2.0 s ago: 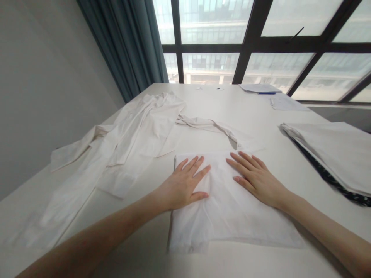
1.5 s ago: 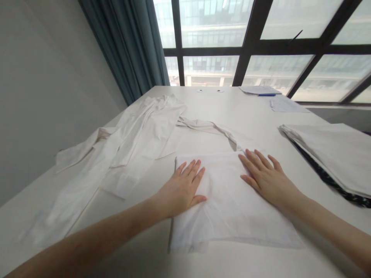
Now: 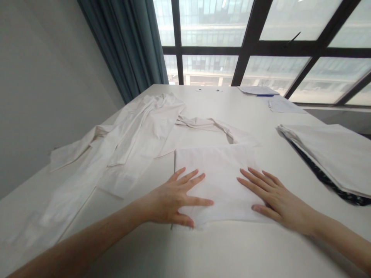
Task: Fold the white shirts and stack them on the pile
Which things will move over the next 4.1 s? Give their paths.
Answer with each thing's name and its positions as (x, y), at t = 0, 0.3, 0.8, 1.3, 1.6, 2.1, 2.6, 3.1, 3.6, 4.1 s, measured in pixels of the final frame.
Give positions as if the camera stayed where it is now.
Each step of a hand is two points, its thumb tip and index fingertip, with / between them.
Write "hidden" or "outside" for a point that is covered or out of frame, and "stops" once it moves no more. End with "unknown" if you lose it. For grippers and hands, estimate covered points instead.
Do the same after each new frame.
folded white shirt: (220, 182) (220, 182) (220, 182) (222, 190) (223, 191) (222, 193) (228, 201) (232, 186) (238, 174) (238, 172)
left hand: (195, 230)/(212, 204) (196, 201)/(207, 182) (187, 155)/(182, 150) (194, 148)/(187, 143) (193, 146)/(188, 142) (190, 147)/(187, 156) (200, 165)/(198, 159) (200, 164)/(199, 155) (201, 164)/(197, 148) (194, 157)/(193, 145)
right hand: (251, 207)/(239, 181) (254, 214)/(241, 189) (229, 161)/(223, 154) (223, 159)/(225, 158) (220, 158)/(228, 161) (225, 157)/(241, 161) (218, 163)/(225, 166) (228, 151)/(237, 157) (238, 140)/(250, 148) (239, 140)/(251, 148)

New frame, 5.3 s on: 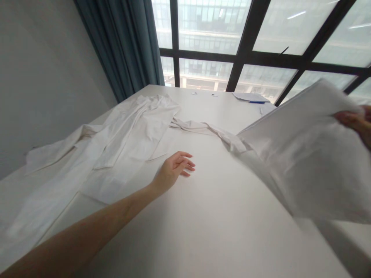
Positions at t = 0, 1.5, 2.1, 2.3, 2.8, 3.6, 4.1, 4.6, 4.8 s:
folded white shirt: hidden (324, 159) (335, 161) stops
white button-up shirt: (126, 133) (126, 133) (126, 133) (127, 126) (131, 125) (137, 126) (143, 110) hidden (150, 129)
left hand: (190, 160)/(190, 158) (188, 163)/(194, 161) (144, 143)/(140, 141) (142, 140)/(140, 140) (149, 135)/(145, 131) (142, 144)/(135, 141) (133, 132)/(130, 134) (129, 105)/(130, 105) (188, 121)/(190, 125)

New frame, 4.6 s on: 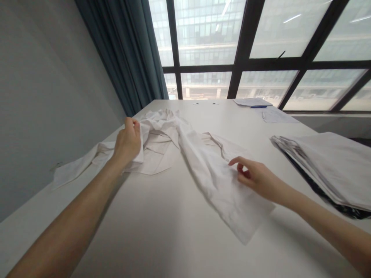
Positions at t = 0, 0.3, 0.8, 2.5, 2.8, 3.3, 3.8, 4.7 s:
white button-up shirt: (151, 135) (155, 145) (175, 154) (184, 166) stops
left hand: (138, 124)/(138, 124) (189, 135)/(191, 138) (189, 185)/(193, 175) (148, 186)/(151, 190) (145, 166)/(144, 171) (139, 162)/(140, 155) (132, 174)/(133, 166) (130, 154)/(128, 149)
right hand: (239, 174)/(230, 167) (302, 111)/(297, 114) (278, 147)/(272, 142) (254, 162)/(249, 156) (251, 160)/(251, 160) (251, 155)/(248, 152) (252, 158)/(250, 156) (254, 148)/(254, 148)

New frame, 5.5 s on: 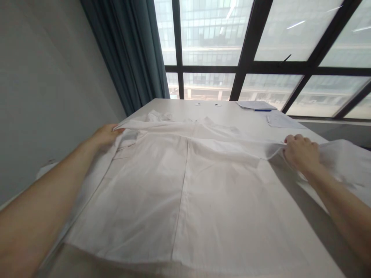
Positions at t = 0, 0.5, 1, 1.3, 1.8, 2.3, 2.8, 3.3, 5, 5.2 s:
white button-up shirt: (185, 174) (185, 174) (185, 174) (185, 174) (186, 176) (186, 175) (187, 171) (186, 171) (190, 180) (190, 179)
right hand: (285, 145)/(281, 144) (231, 165)/(225, 158) (233, 159)/(227, 158) (239, 133)/(236, 129) (230, 133)/(231, 126) (236, 128)/(239, 132) (235, 125)/(234, 118) (220, 137)/(218, 133) (265, 173)/(263, 167) (261, 166)/(256, 162)

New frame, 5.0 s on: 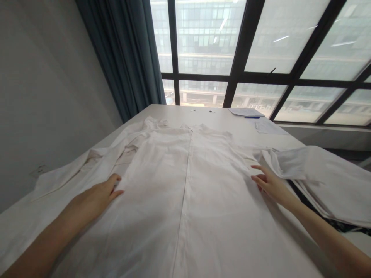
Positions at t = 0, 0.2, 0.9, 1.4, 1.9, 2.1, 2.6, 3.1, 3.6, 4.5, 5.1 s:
left hand: (120, 187)/(120, 182) (123, 182)/(132, 170) (186, 160)/(186, 151) (169, 158)/(169, 149) (187, 188)/(190, 173) (180, 190)/(182, 174) (162, 193)/(165, 177) (198, 193)/(200, 175) (195, 186)/(196, 171) (158, 161)/(159, 153) (181, 174)/(183, 165)
right hand: (252, 176)/(250, 170) (248, 169)/(244, 166) (211, 162)/(205, 158) (231, 156)/(230, 149) (207, 190)/(201, 178) (216, 195)/(210, 179) (240, 200)/(235, 183) outside/(179, 269) outside outside outside

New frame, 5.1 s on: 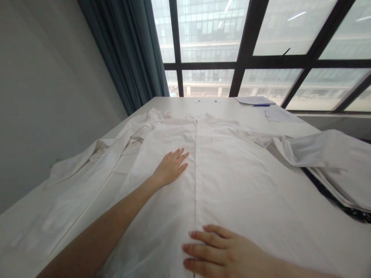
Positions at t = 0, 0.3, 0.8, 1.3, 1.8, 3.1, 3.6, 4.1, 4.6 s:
right hand: outside/(185, 268) outside/(186, 268) outside/(185, 267) outside/(185, 267) outside/(185, 266) (230, 159)/(227, 148) (230, 154)/(225, 146) (213, 137)/(211, 132) (218, 127)/(217, 124)

